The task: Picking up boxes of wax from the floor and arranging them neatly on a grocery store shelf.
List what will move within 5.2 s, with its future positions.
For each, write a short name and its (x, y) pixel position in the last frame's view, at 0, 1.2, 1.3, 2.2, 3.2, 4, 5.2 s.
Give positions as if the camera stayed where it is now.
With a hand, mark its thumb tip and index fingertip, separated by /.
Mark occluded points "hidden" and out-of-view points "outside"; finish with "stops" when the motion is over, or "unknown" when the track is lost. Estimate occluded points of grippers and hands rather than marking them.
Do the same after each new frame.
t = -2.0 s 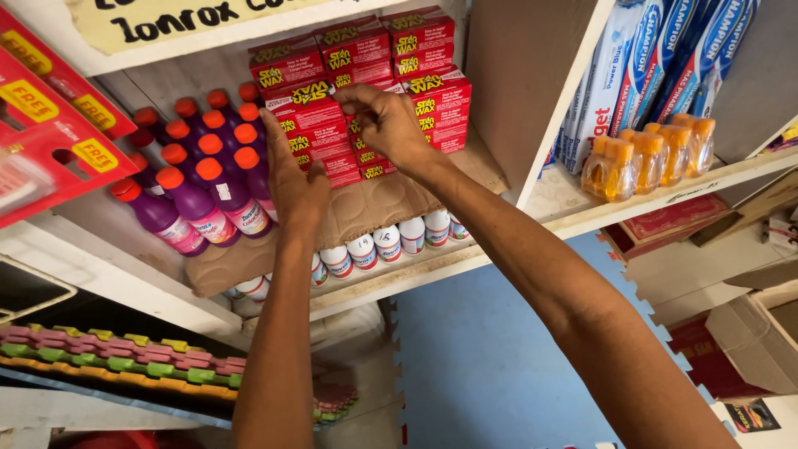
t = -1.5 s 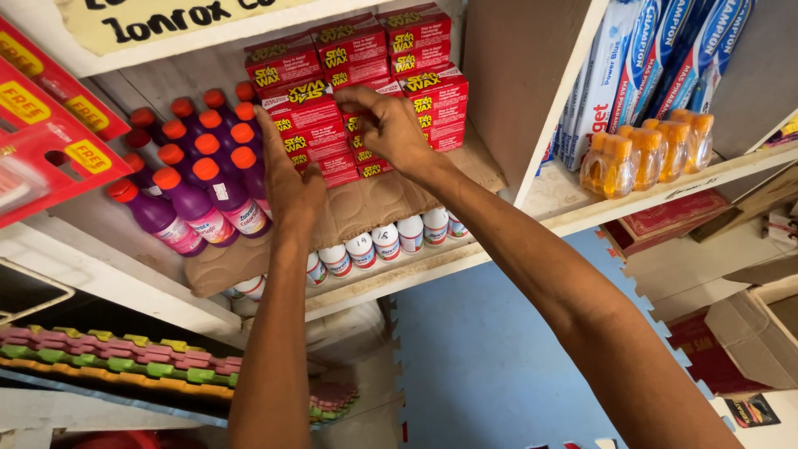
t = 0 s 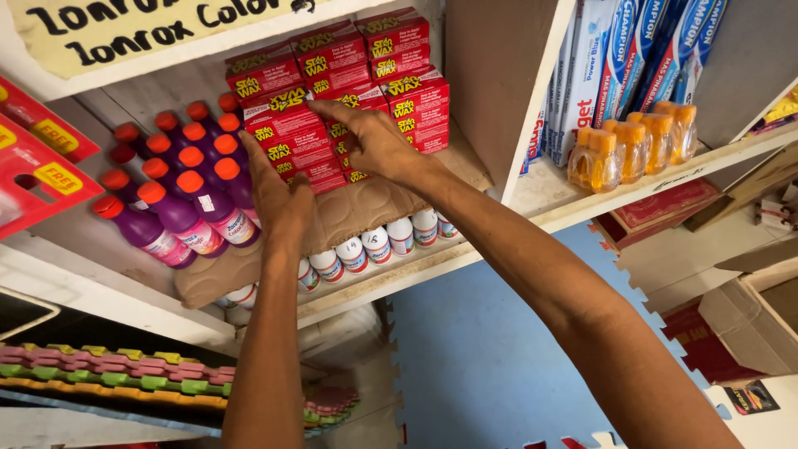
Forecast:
red Star Wax box: hidden hidden hidden (553, 205) (553, 205) hidden (775, 368)
left hand: (300, 176)/(236, 132) (435, 397)/(403, 365) (441, 411)/(410, 378) (562, 419)/(547, 377) (643, 437)/(638, 409) (631, 427)/(593, 390) (641, 409)/(610, 388)
right hand: (358, 154)/(309, 98) (495, 271)/(489, 249) (521, 284)/(515, 266) (688, 368)/(681, 360) (666, 404)/(648, 402) (613, 402)/(618, 391) (738, 398)/(742, 387)

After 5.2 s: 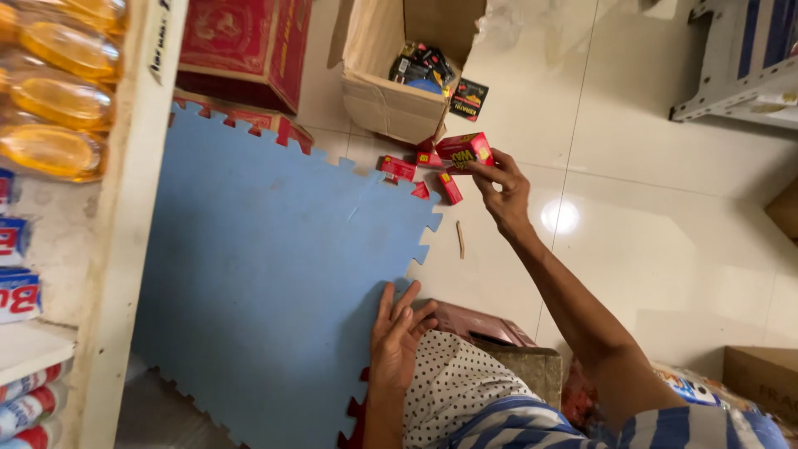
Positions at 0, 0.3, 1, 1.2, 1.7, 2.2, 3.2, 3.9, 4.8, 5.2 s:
red Star Wax box: (465, 152) (429, 182) outside outside outside outside outside outside outside outside
left hand: (408, 308)/(387, 284) (396, 335)/(370, 289) outside outside outside outside outside outside outside outside
right hand: (476, 174)/(471, 162) (470, 194)/(465, 183) (317, 448)/outside outside outside outside outside outside outside outside

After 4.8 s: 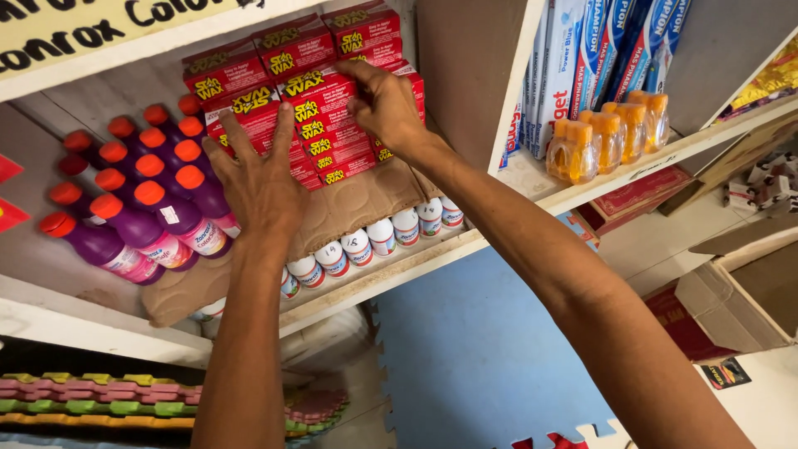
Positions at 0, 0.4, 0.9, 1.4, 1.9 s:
left hand: (295, 185)/(288, 108) (292, 184)/(286, 108) (293, 184)/(286, 115) (304, 201)/(300, 151) (490, 401)/(484, 363)
right hand: (361, 101)/(341, 61) (361, 104)/(353, 67) (371, 113)/(363, 61) (414, 198)/(404, 169) (533, 294)/(528, 289)

